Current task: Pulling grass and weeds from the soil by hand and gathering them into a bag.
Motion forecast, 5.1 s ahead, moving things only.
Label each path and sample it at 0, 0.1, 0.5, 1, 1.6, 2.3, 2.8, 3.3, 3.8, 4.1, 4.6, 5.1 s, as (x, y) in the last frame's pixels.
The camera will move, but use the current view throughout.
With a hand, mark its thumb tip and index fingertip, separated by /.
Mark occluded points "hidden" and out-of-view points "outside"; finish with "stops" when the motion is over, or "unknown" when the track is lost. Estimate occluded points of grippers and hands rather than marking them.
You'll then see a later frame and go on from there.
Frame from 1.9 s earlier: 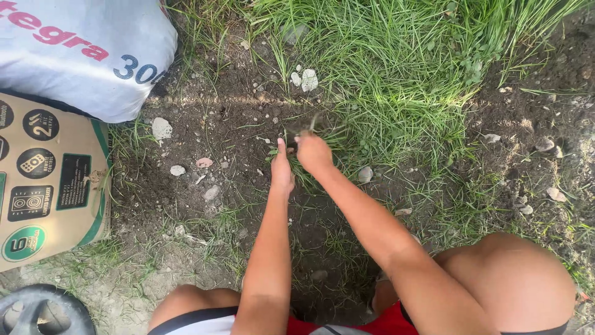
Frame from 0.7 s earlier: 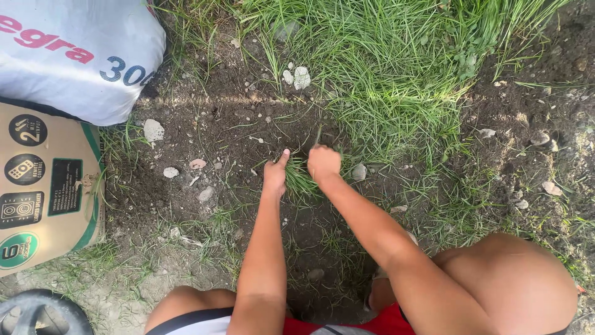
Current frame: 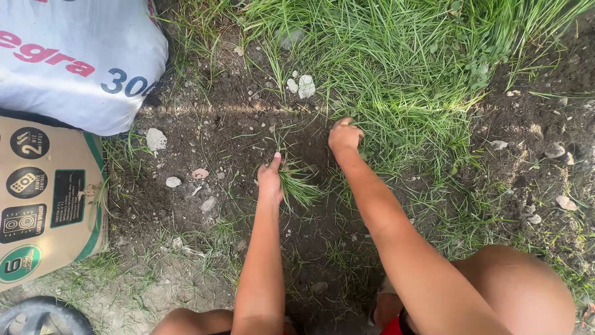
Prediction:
bunch of pulled grass and weeds: (294, 182) (296, 183) (301, 180) (285, 173) (289, 175) (290, 176) (305, 175) (305, 176) (292, 162) (304, 136) (304, 153) (310, 149)
left hand: (276, 154)/(277, 159) (280, 152)/(281, 158) (291, 149)/(288, 155) (262, 148)/(262, 156) (271, 147)/(271, 151) (268, 148)/(261, 149) (285, 144)/(284, 149) (292, 143)/(282, 150) (278, 132)/(264, 142) (292, 127)/(272, 133) (293, 119)/(293, 126) (309, 117)/(293, 122)
right hand: (336, 130)/(345, 118) (342, 132)/(352, 120) (340, 140)/(341, 141) (286, 147)/(282, 142) (330, 113)/(332, 110) (316, 157)/(315, 148) (332, 121)/(338, 106) (327, 129)/(328, 131) (313, 135)/(318, 136) (295, 154)/(296, 140) (347, 119)/(351, 114) (331, 131)/(331, 136)

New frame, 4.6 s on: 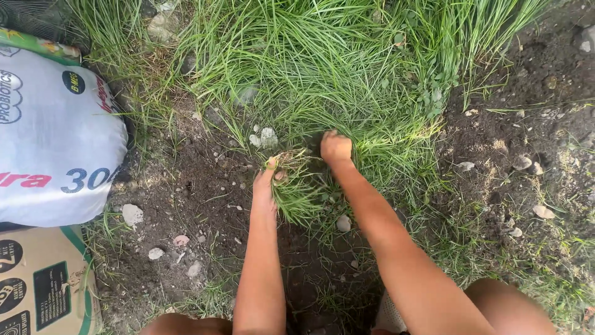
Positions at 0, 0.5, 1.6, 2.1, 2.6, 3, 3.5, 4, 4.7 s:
bunch of pulled grass and weeds: (292, 186) (300, 179) (298, 177) (295, 157) (300, 165) (298, 155) (289, 174) (293, 163) (291, 141)
left hand: (271, 159)/(276, 164) (290, 151)/(279, 158) (292, 152)/(279, 150) (286, 152)/(284, 153) (281, 139)/(279, 138) (283, 124)/(263, 127) (283, 157)/(256, 161) (282, 138)/(270, 133) (270, 134)/(262, 133)
right hand: (330, 140)/(333, 134) (314, 157)/(317, 161) (337, 166)/(338, 170) (295, 174)/(298, 167) (330, 151)/(329, 135) (336, 149)/(341, 140) (338, 154)/(339, 154) (357, 120)/(358, 121) (287, 163)/(284, 151)

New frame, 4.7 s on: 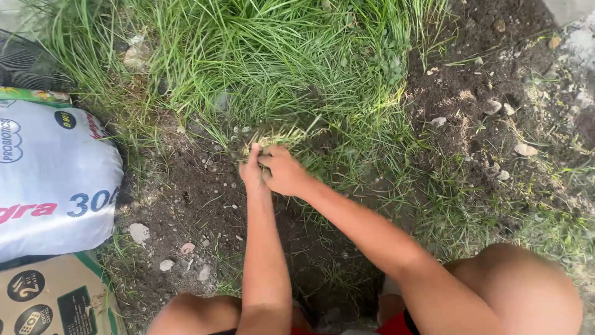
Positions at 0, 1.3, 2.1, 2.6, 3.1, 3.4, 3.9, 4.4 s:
bunch of pulled grass and weeds: (274, 149) (301, 171) (288, 154) (277, 162) (277, 165) (280, 177) (278, 218) (285, 220)
left hand: (256, 146)/(251, 146) (290, 147)/(268, 147) (283, 139)/(263, 145) (254, 144)/(238, 147) (254, 147)/(234, 153) (258, 154)/(248, 150) (256, 201)/(244, 197) (261, 197)/(264, 197)
right hand: (269, 169)/(265, 159) (334, 159)/(336, 162) (291, 162)/(284, 145) (318, 175)/(324, 163) (330, 192)/(334, 185) (337, 191)/(338, 190) (317, 171)/(319, 170) (278, 221)/(273, 215)

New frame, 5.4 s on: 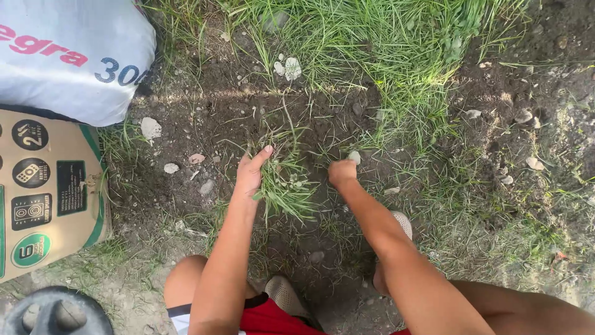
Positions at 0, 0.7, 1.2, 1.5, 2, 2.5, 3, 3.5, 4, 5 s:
bunch of pulled grass and weeds: (282, 179) (293, 172) (278, 165) (278, 171) (276, 168) (277, 170) (275, 162) (282, 171) (284, 173) (295, 176)
left hand: (268, 148)/(266, 141) (285, 139)/(270, 145) (255, 140)/(255, 143) (252, 145)/(255, 149) (249, 143)/(253, 148) (254, 147)/(258, 151) (253, 147)/(246, 151) (262, 150)/(263, 155) (269, 153)/(267, 157) (282, 155)/(279, 155)
right hand: (335, 171)/(338, 170) (293, 154)/(295, 149) (317, 153)/(318, 143) (326, 153)/(331, 149) (326, 145)/(329, 140) (327, 152)/(328, 148) (265, 160)/(268, 154) (319, 150)/(321, 141) (327, 152)/(329, 149) (347, 157)/(354, 152)

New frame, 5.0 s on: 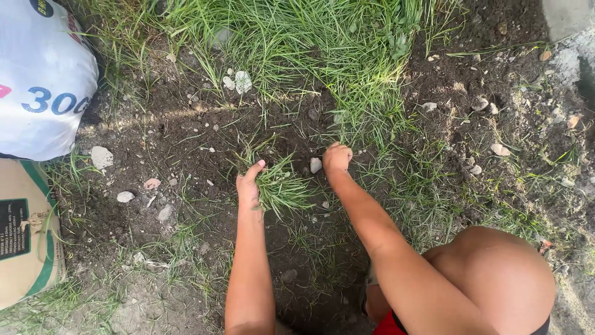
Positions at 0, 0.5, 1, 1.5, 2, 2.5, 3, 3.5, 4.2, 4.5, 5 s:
bunch of pulled grass and weeds: (278, 182) (284, 183) (277, 177) (275, 182) (277, 189) (272, 235) hidden hidden hidden hidden hidden
left hand: (261, 162)/(258, 162) (272, 164)/(263, 157) (253, 161)/(249, 162) (254, 164)/(245, 166) (257, 171)/(245, 174) (255, 191)/(249, 184) outside unknown
right hand: (334, 154)/(341, 148) (319, 155)/(321, 158) (288, 136)/(290, 136) (332, 129)/(333, 126) (323, 138)/(324, 133) (305, 166)/(310, 163) outside/(44, 254) unknown

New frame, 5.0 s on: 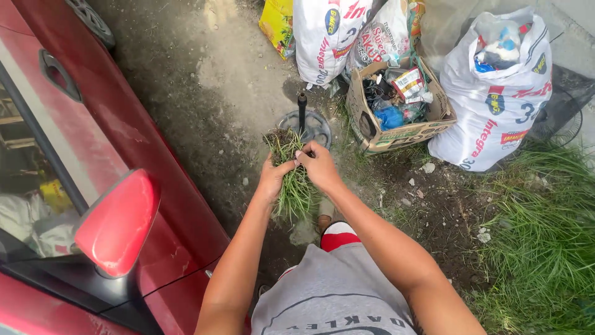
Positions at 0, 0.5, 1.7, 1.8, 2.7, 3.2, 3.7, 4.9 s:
bunch of pulled grass and weeds: (292, 174) (269, 80) outside outside outside outside outside hidden
left hand: (294, 162)/(288, 146) (273, 84)/(267, 73) outside outside outside outside (284, 33)/(292, 44) (334, 181)/(337, 184)
right hand: (297, 152)/(300, 155) (275, 78)/(279, 83) outside outside outside outside (265, 32)/(274, 39) (337, 160)/(338, 170)

